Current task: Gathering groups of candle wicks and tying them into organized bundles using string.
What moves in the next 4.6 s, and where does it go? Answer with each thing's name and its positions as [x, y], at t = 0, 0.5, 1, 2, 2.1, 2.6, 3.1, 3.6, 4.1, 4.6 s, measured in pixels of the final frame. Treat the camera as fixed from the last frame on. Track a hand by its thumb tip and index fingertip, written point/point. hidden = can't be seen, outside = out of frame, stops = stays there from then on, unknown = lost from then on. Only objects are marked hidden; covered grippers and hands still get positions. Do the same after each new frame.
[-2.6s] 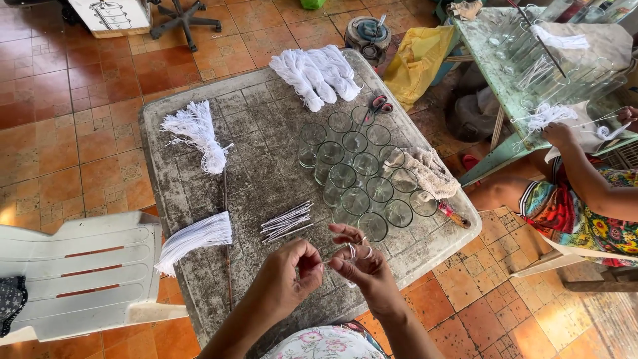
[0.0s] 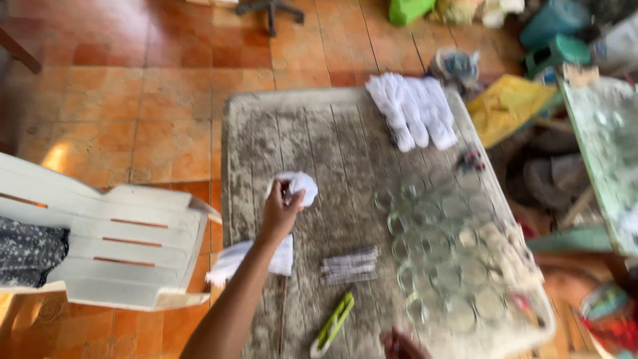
large tied bundle of white wicks: [297, 187] outside outside stops
small bunch of white wick strands: hidden outside outside [416, 350] [413, 350] outside outside outside outside outside
left hand: [303, 191]/[295, 186] outside [351, 341]/[344, 320] [388, 352]/[389, 351] [394, 352]/[394, 351] [354, 344]/[359, 334] outside [329, 352]/[320, 334] [364, 344]/[375, 352] outside
right hand: [396, 326]/[384, 337] outside outside outside/[406, 345] outside/[402, 355] outside outside outside outside outside

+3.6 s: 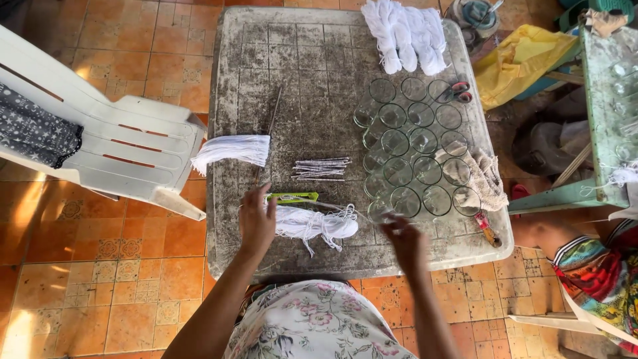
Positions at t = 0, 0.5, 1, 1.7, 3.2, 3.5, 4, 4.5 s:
small bunch of white wick strands: [369, 218] [337, 264] [356, 233] [370, 229] [370, 234] [379, 241] [337, 244] [413, 248]
left hand: [274, 197]/[270, 186] [306, 197]/[316, 207] [341, 243]/[336, 251] [332, 236]/[328, 253] [327, 266]/[317, 274] [317, 270]/[325, 259] [331, 233]/[330, 231] [289, 208]/[298, 215]
right hand: [380, 225]/[382, 219] [335, 272]/[336, 275] [345, 236]/[341, 232] [365, 222]/[359, 229] [362, 237]/[366, 254] [361, 238]/[370, 264] [320, 245]/[314, 239] [405, 241]/[395, 256]

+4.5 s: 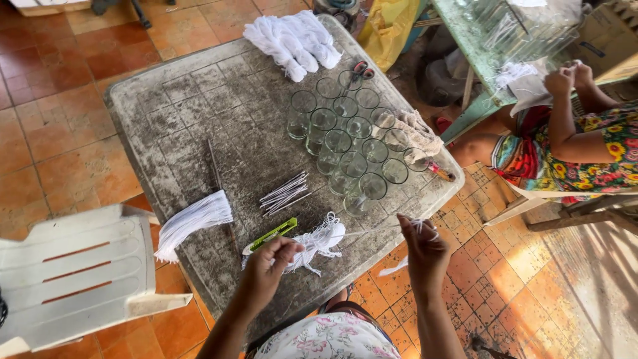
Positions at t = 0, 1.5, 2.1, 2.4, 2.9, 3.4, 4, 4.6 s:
small bunch of white wick strands: [410, 226] [554, 258] [482, 245] [443, 244] [411, 244] [392, 244] [399, 242] [429, 250]
left hand: [291, 250]/[301, 250] [531, 270]/[530, 251] [470, 289]/[457, 294] [427, 249]/[420, 249] [399, 250]/[395, 246] [365, 240]/[368, 245] [368, 241]/[367, 245] [411, 267]/[400, 268]
right hand: [400, 224]/[400, 240] [546, 274]/[541, 268] [468, 240]/[467, 243] [428, 246]/[426, 243] [397, 242]/[395, 248] [384, 245]/[388, 250] [388, 244]/[382, 247] [399, 251]/[414, 239]

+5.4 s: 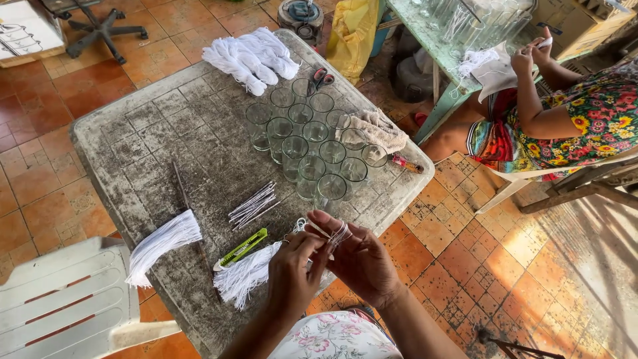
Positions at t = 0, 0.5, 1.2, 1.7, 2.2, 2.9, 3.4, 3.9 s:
small bunch of white wick strands: [336, 235] [315, 249] [318, 230] [310, 222] [349, 216] [330, 255] [312, 291] [361, 258]
left hand: [329, 247]/[325, 249] [322, 258]/[309, 248] [280, 247]/[281, 247] [278, 246]/[284, 242] [324, 219]/[350, 222] [229, 245]/[219, 241] [271, 232]/[282, 239] [344, 264]/[339, 268]
right hand: [351, 226]/[314, 216] [325, 238]/[297, 228] [301, 235]/[304, 230] [293, 228]/[290, 227] [327, 220]/[329, 209] [304, 258]/[307, 257] [308, 295]/[309, 301] [349, 252]/[339, 254]

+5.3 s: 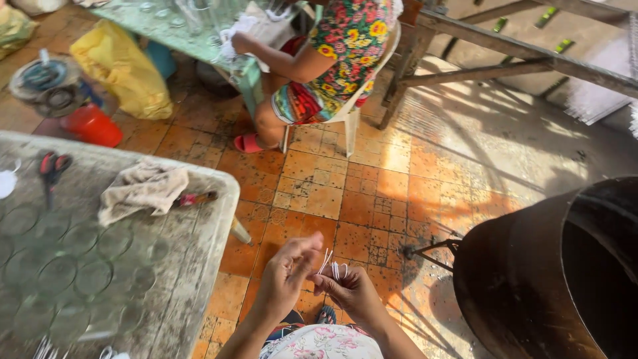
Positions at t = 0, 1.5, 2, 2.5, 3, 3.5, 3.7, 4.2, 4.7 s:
small bunch of white wick strands: [332, 269] [374, 35] [400, 28] [343, 43] [301, 74] [279, 70] [286, 52] outside [321, 65]
left hand: [312, 255]/[322, 241] [363, 30]/[361, 26] [408, 39]/[404, 46] [332, 37]/[333, 36] [287, 72]/[292, 81] [253, 68]/[264, 72] [261, 50]/[270, 55] [310, 1]/[319, 8] [280, 14]/[277, 18]
right hand: [314, 279]/[314, 294] [371, 42]/[372, 42] [389, 35]/[391, 34] [341, 53]/[339, 54] [298, 72]/[311, 78] [278, 77]/[282, 82] [286, 61]/[290, 65] [323, 5]/[328, 8] outside

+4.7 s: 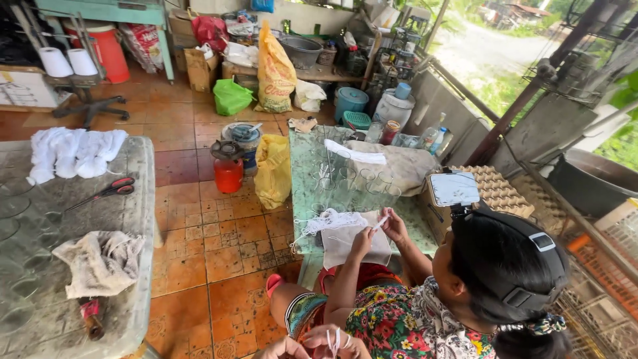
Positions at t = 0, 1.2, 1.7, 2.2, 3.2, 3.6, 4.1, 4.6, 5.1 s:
small bunch of white wick strands: [334, 341] outside outside outside outside outside outside outside outside
left hand: [354, 255]/[352, 253] [392, 179]/[391, 183] outside outside outside outside outside outside outside
right hand: [390, 207]/[388, 209] [371, 268]/[371, 270] outside outside outside outside outside outside outside

